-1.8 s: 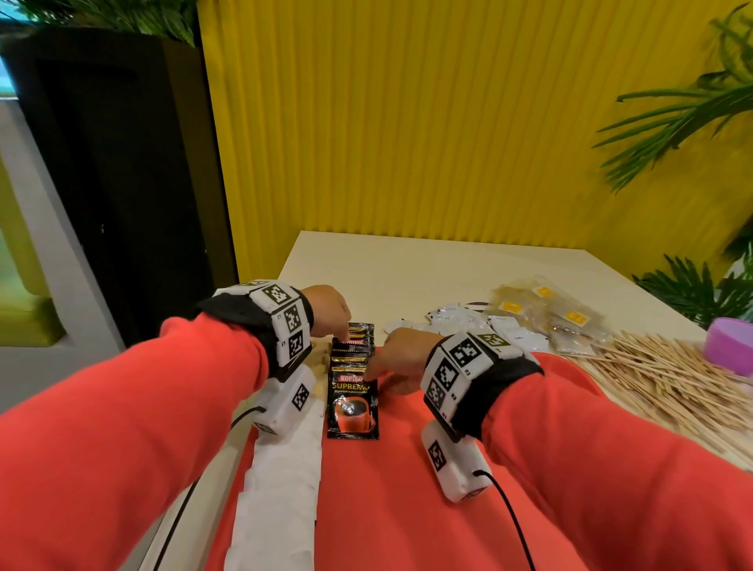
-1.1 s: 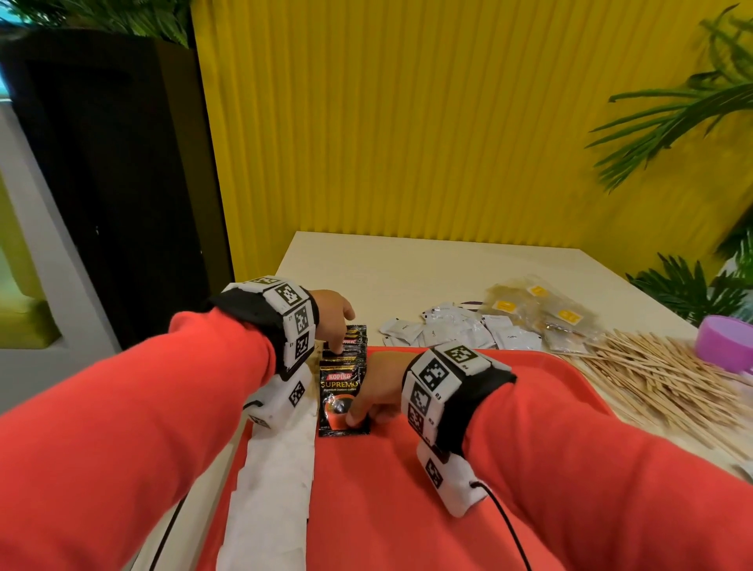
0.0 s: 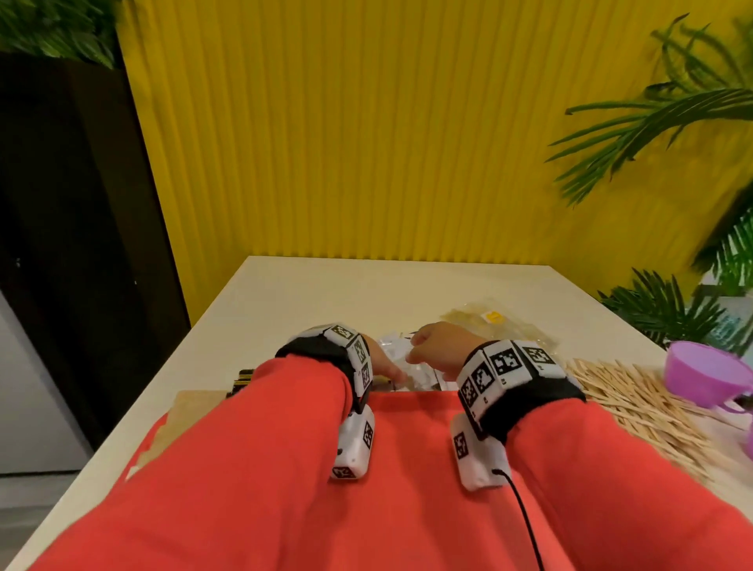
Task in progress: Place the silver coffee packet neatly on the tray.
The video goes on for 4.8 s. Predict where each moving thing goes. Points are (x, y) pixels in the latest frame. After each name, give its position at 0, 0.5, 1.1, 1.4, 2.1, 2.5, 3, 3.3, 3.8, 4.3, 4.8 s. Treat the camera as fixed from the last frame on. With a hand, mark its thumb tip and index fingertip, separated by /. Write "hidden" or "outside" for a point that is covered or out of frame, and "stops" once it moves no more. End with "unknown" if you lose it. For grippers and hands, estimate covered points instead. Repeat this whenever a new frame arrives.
bunch of silver coffee packets: (406, 359) (408, 365) (391, 316) (409, 303) (400, 290) (400, 293) (402, 285) (418, 282) (429, 289) (418, 299) (433, 296)
left hand: (409, 384)/(382, 385) (394, 387)/(376, 383) (398, 316)/(400, 297) (419, 288)/(427, 272) (414, 287)/(404, 276) (415, 289)/(376, 259) (405, 293)/(409, 276) (405, 291)/(417, 282) (421, 291)/(424, 286) (409, 289)/(411, 298) (420, 295)/(425, 305)
right hand: (407, 354)/(417, 352) (423, 331)/(424, 330) (398, 331)/(397, 324) (420, 313)/(427, 303) (451, 302)/(451, 274) (454, 292)/(461, 255) (454, 289)/(450, 270) (449, 280)/(444, 274) (439, 290)/(436, 288) (427, 309)/(434, 302) (439, 284)/(444, 272)

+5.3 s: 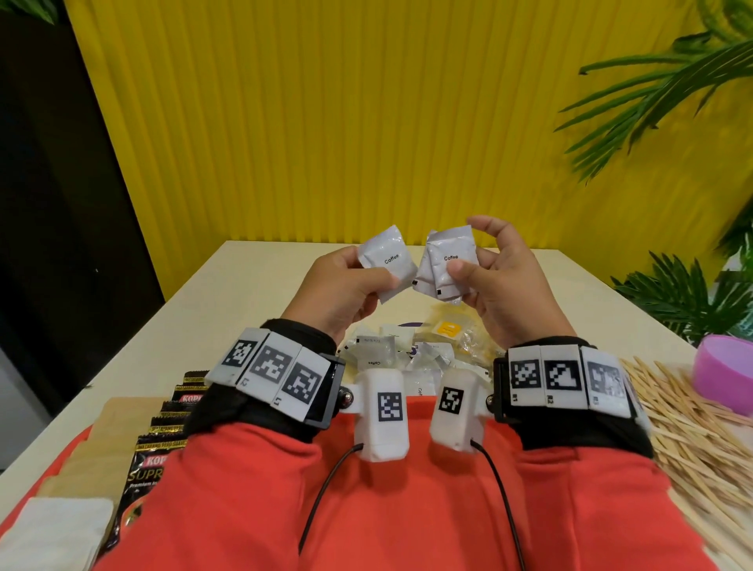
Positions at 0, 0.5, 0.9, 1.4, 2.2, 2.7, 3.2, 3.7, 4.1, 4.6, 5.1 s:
bunch of silver coffee packets: (424, 264) (440, 258) (423, 261) (391, 261) (373, 308) (380, 378) (386, 319) (402, 285) (399, 278) (391, 267) (368, 260)
left hand: (395, 283)/(393, 260) (410, 278)/(398, 279) (386, 276)/(374, 253) (417, 276)/(420, 263) (384, 335)/(379, 336) (425, 390)/(416, 393) (387, 316)/(412, 316) (421, 310)/(406, 271) (440, 326)/(415, 285) (427, 272)/(420, 274) (402, 285)/(408, 250)
right hand: (445, 262)/(464, 220) (439, 258)/(455, 218) (449, 255)/(468, 208) (399, 269)/(381, 253) (418, 361)/(416, 359) (432, 372)/(429, 374) (424, 334)/(425, 329) (436, 312)/(436, 297) (438, 281)/(433, 262) (437, 279)/(434, 268) (430, 288)/(432, 273)

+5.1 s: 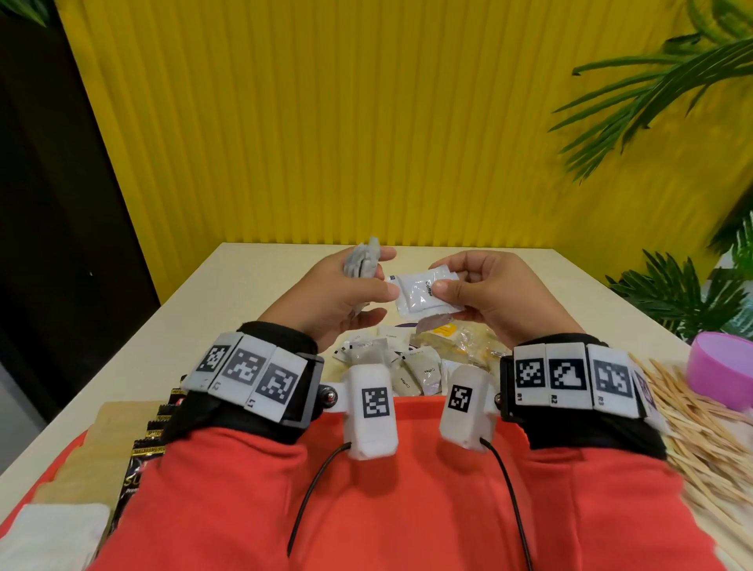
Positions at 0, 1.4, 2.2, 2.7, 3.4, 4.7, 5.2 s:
bunch of silver coffee packets: (365, 261) (366, 273) (375, 251) (369, 278) (362, 272) (318, 253) (310, 251)
left hand: (399, 286)/(404, 251) (384, 276)/(397, 257) (421, 276)/(407, 225) (416, 296)/(409, 267) (410, 274)/(395, 253) (362, 264)/(340, 228) (352, 259)/(335, 229)
right hand: (426, 288)/(429, 273) (439, 273)/(439, 269) (398, 273)/(400, 272) (458, 272)/(434, 253) (423, 280)/(430, 245) (372, 363)/(347, 313) (369, 366)/(347, 340)

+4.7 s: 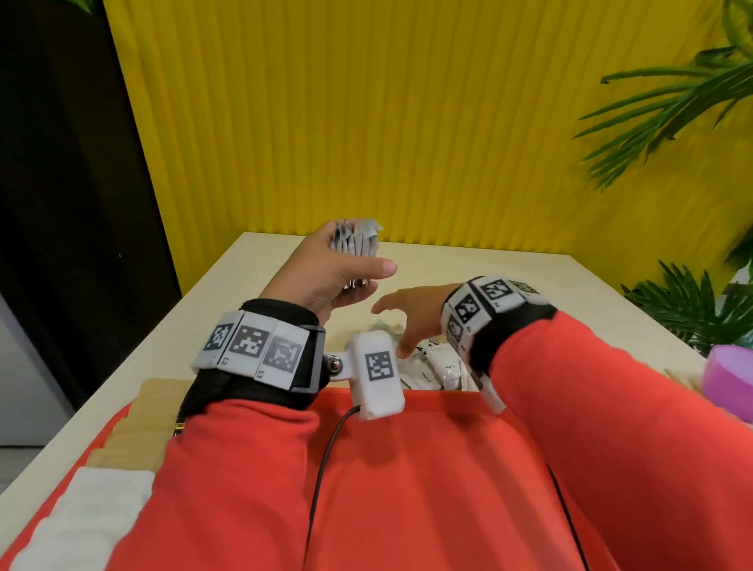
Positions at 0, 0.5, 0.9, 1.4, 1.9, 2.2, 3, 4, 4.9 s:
bunch of silver coffee packets: (355, 247) (348, 245) (350, 246) (372, 263) (379, 257) (372, 253) (376, 251) (375, 257) (375, 250)
left hand: (397, 260)/(378, 224) (388, 255)/(372, 225) (382, 250)/(379, 230) (411, 246)/(409, 251) (411, 261)/(408, 241) (403, 260)/(397, 240) (400, 236)/(417, 235) (401, 237)/(411, 244) (404, 246)/(406, 219)
right hand: (396, 356)/(371, 307) (391, 359)/(369, 333) (415, 295)/(418, 284) (426, 281)/(429, 220) (412, 281)/(432, 227) (434, 275)/(447, 223) (421, 251)/(429, 228) (407, 278)/(423, 268) (437, 259)/(450, 230)

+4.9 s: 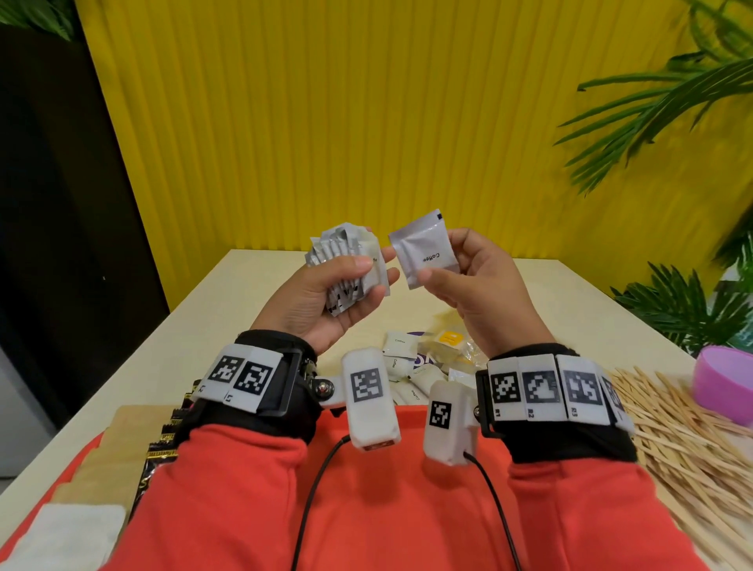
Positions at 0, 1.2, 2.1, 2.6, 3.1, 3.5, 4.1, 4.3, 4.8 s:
bunch of silver coffee packets: (348, 266) (383, 296) (326, 257) (308, 259) (305, 261) (301, 262) (312, 265) (316, 266) (372, 290)
left hand: (377, 261)/(379, 233) (408, 326)/(422, 297) (359, 262)/(361, 251) (343, 262)/(346, 250) (340, 264)/(345, 253) (337, 263)/(342, 253) (346, 268)/(352, 257) (348, 269)/(353, 260) (404, 305)/(410, 291)
right hand: (411, 273)/(423, 243) (396, 316)/(382, 248) (395, 371)/(382, 327) (388, 363)/(371, 329) (386, 349)/(377, 341) (385, 354)/(384, 355) (393, 401)/(398, 378) (394, 342)/(390, 328) (402, 297)/(404, 290)

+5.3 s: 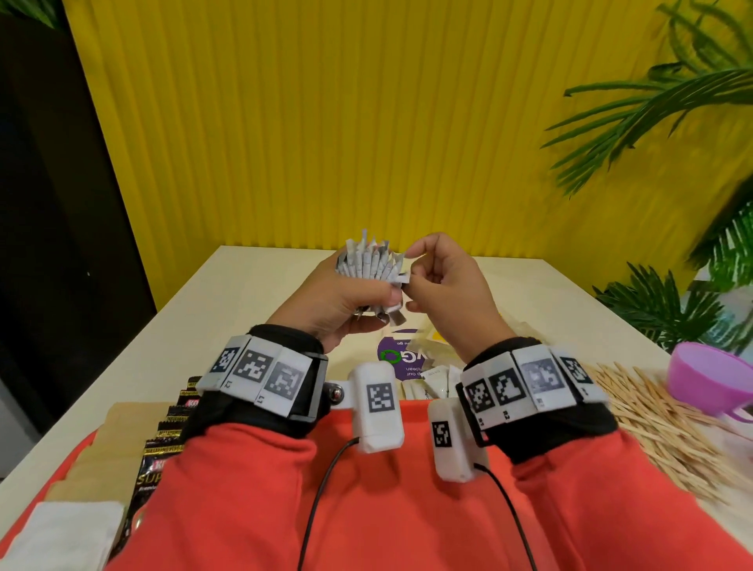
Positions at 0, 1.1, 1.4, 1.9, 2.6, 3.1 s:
bunch of silver coffee packets: (371, 273) (348, 269) (344, 269) (336, 265) (347, 269) (348, 261)
left hand: (399, 298)/(405, 270) (376, 289)/(383, 265) (371, 285)/(378, 262) (363, 283)/(371, 261) (383, 288)/(385, 262) (382, 283)/(389, 251)
right hand: (408, 281)/(404, 259) (446, 380)/(453, 366) (434, 350)/(433, 347) (390, 385)/(383, 380) (372, 303)/(380, 281) (384, 296)/(388, 279)

